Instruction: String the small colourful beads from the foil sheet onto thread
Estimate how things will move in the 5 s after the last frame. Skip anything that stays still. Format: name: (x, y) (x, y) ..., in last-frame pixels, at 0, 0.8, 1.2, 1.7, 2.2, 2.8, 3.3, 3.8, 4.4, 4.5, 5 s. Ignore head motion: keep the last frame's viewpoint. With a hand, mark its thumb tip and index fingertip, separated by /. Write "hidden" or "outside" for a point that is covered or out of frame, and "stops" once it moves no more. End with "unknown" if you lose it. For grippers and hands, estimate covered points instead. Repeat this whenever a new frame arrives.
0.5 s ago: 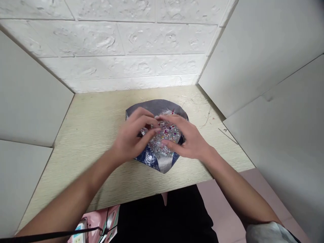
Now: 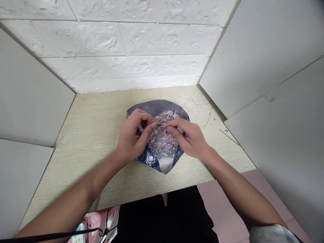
foil sheet with colourful beads: (158, 134) (157, 133) (152, 123) stops
left hand: (156, 126)/(154, 126) (164, 143)/(161, 135) (136, 123)/(126, 135) (139, 126)/(124, 137) (154, 139)/(151, 138) (155, 136)/(153, 138) (154, 128)/(157, 128) (156, 127)/(159, 126) (156, 130)/(160, 128) (155, 129)/(160, 128) (154, 123)/(157, 122)
right hand: (171, 129)/(164, 129) (168, 131)/(165, 131) (178, 122)/(173, 121) (172, 123)/(169, 124) (162, 126)/(162, 128) (163, 127)/(160, 128) (165, 126)/(163, 128) (163, 128)/(162, 131) (161, 130)/(161, 130) (160, 130)/(160, 130) (164, 128)/(162, 128)

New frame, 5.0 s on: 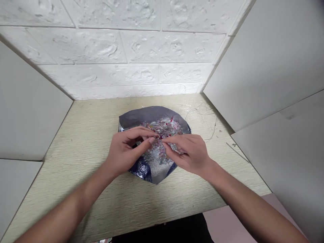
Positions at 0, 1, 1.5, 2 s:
right hand: (167, 145)/(164, 145) (170, 144)/(171, 147) stops

